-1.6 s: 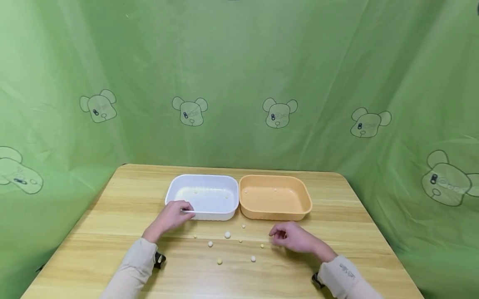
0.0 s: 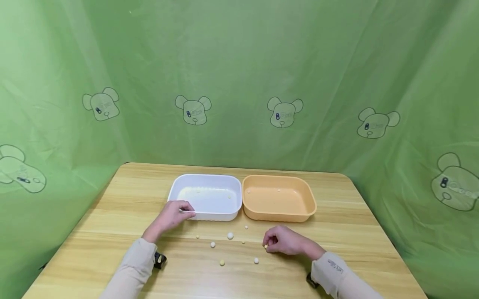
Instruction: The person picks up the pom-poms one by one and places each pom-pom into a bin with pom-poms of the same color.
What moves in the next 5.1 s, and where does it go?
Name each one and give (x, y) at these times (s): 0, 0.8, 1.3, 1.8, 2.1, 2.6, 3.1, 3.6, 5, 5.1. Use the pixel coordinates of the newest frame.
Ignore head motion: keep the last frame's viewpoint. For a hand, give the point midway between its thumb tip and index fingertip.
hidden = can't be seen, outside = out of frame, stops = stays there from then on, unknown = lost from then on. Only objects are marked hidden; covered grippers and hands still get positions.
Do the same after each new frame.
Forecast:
small yellow pom-pom: (266, 247) (265, 234) (264, 223) (258, 214) (255, 210) (249, 206) (240, 203) (234, 203) hidden hidden
right hand: (277, 247) (276, 234) (275, 223) (269, 214) (266, 210) (260, 205) (252, 203) (246, 204) (238, 197) (239, 197)

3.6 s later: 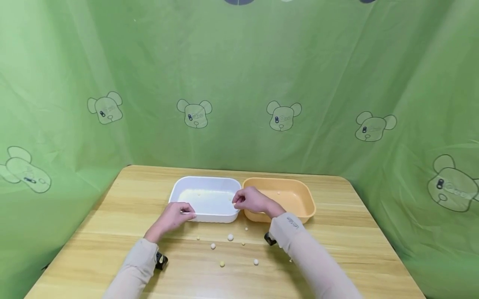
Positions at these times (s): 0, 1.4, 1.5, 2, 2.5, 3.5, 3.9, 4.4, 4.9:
right hand: (246, 205) (238, 198) (238, 198) (248, 203) (257, 219) (258, 243) stops

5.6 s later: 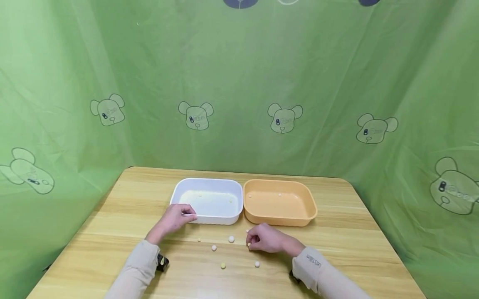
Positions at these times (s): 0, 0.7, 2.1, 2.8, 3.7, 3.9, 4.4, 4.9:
tiny yellow pom-pom: (249, 244) (252, 240) (249, 221) (237, 208) (226, 201) (225, 201) hidden hidden
right hand: (260, 245) (263, 241) (260, 222) (248, 209) (238, 202) (238, 201) stops

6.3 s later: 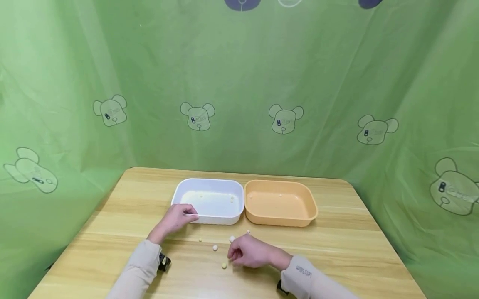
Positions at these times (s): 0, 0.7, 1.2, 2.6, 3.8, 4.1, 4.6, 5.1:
large yellow pom-pom: (224, 266) (224, 265) (224, 265) (226, 259) (239, 237) (241, 229) (240, 219) (236, 212)
right hand: (243, 259) (237, 264) (235, 264) (238, 259) (251, 237) (252, 229) (251, 220) (248, 213)

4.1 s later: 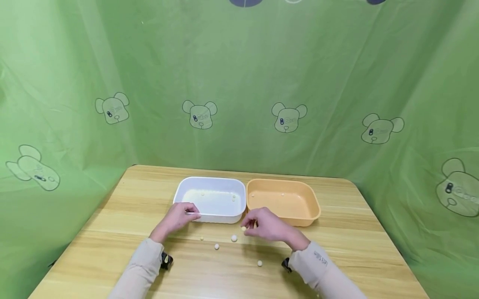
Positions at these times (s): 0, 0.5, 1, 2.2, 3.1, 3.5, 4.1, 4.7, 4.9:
large yellow pom-pom: (243, 228) (242, 218) (238, 212) (232, 206) (225, 205) (225, 203) hidden hidden hidden
right hand: (254, 229) (253, 219) (250, 212) (243, 207) (237, 205) (236, 204) (236, 207) (239, 218) (240, 222)

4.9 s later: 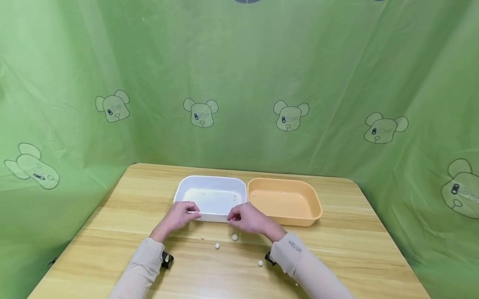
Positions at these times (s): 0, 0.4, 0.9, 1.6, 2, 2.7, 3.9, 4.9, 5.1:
tiny yellow pom-pom: (202, 238) (202, 238) (202, 238) (202, 238) (202, 238) (202, 240) (203, 240) (211, 240) (212, 239)
right hand: (240, 222) (238, 228) (230, 231) (217, 236) (217, 239) (214, 240) (216, 240) (223, 241) (224, 239)

